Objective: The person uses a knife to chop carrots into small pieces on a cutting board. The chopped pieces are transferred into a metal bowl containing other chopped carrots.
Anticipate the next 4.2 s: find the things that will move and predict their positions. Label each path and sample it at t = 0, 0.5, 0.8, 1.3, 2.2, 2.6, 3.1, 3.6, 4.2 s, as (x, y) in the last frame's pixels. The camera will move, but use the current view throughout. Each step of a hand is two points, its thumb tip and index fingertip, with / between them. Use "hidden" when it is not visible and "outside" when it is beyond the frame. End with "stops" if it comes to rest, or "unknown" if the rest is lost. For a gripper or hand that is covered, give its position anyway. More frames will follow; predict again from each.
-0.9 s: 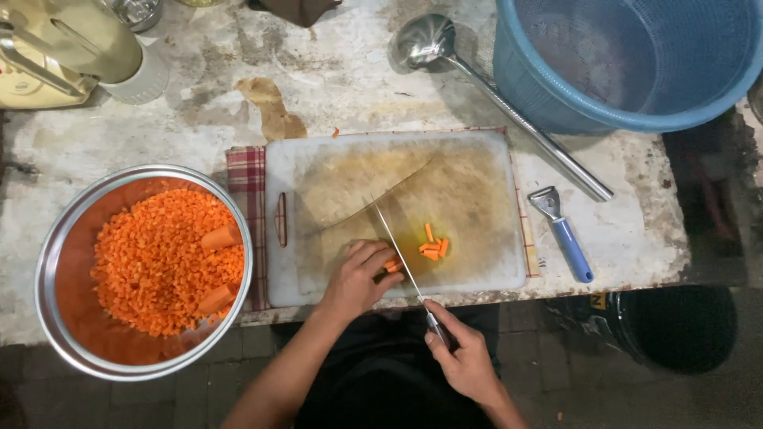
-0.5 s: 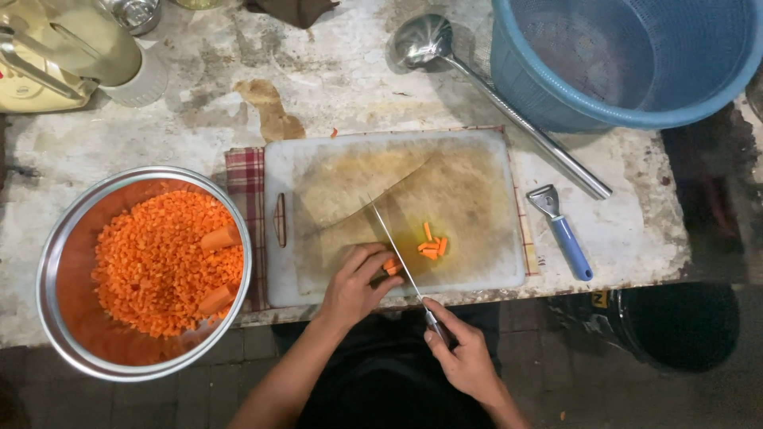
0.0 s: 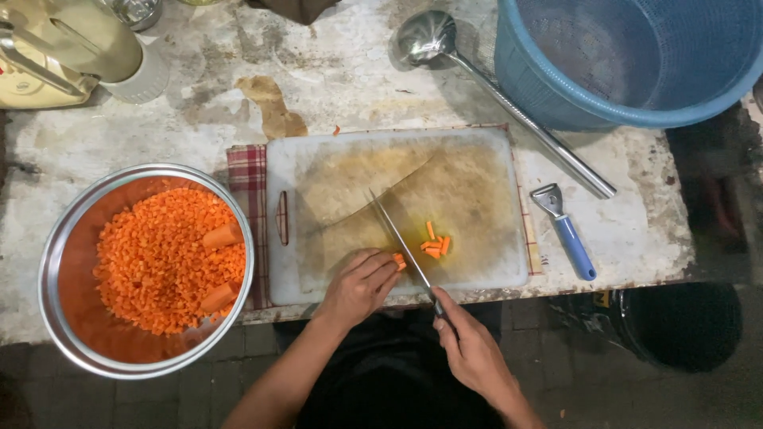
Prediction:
kitchen knife: (412, 262) (405, 260) (402, 260) (393, 241) (384, 238) (382, 235) (383, 243) (380, 238) (383, 262)
left hand: (401, 273)/(400, 267) (400, 271)/(402, 265) (399, 270)/(401, 264) (399, 274)/(398, 268) (390, 275)/(394, 268) (390, 273)/(392, 269) (385, 272)/(388, 268) (388, 269)/(390, 264) (409, 297)/(430, 279)
right hand: (440, 326)/(435, 288) (432, 327)/(429, 285) (429, 330)/(424, 285) (420, 297)/(412, 248) (410, 299)/(406, 246) (405, 303)/(402, 258) (407, 307)/(402, 253) (406, 293)/(401, 250) (431, 315)/(447, 304)

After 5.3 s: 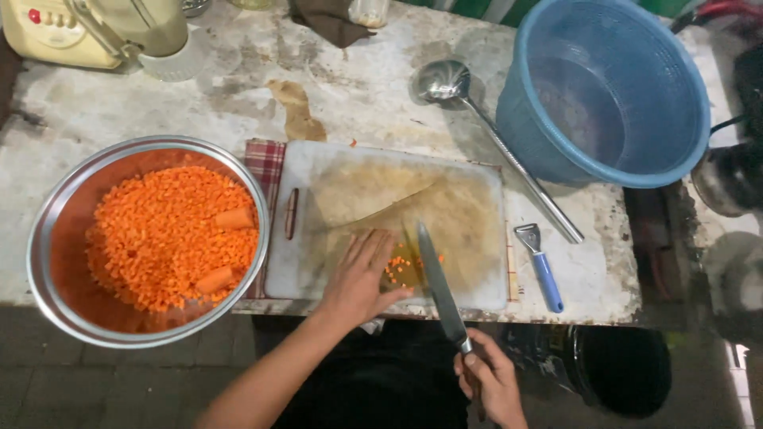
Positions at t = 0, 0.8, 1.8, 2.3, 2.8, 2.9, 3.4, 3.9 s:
kitchen knife: (449, 316) (415, 289) (413, 261) (485, 295) (483, 286) (479, 283) (480, 290) (475, 283)
left hand: (409, 294)/(390, 239) (431, 242)/(402, 206) (216, 212)/(184, 182) (407, 253)/(412, 249) (419, 258)/(415, 257) (430, 264)/(424, 261) (415, 249)/(427, 248) (437, 272)/(451, 254)
right hand: (467, 354)/(464, 332) (419, 318)/(413, 299) (429, 321)/(434, 285) (484, 341)/(493, 313) (485, 330)/(490, 302) (482, 331)/(488, 301) (480, 335)/(487, 308) (475, 331)/(480, 302)

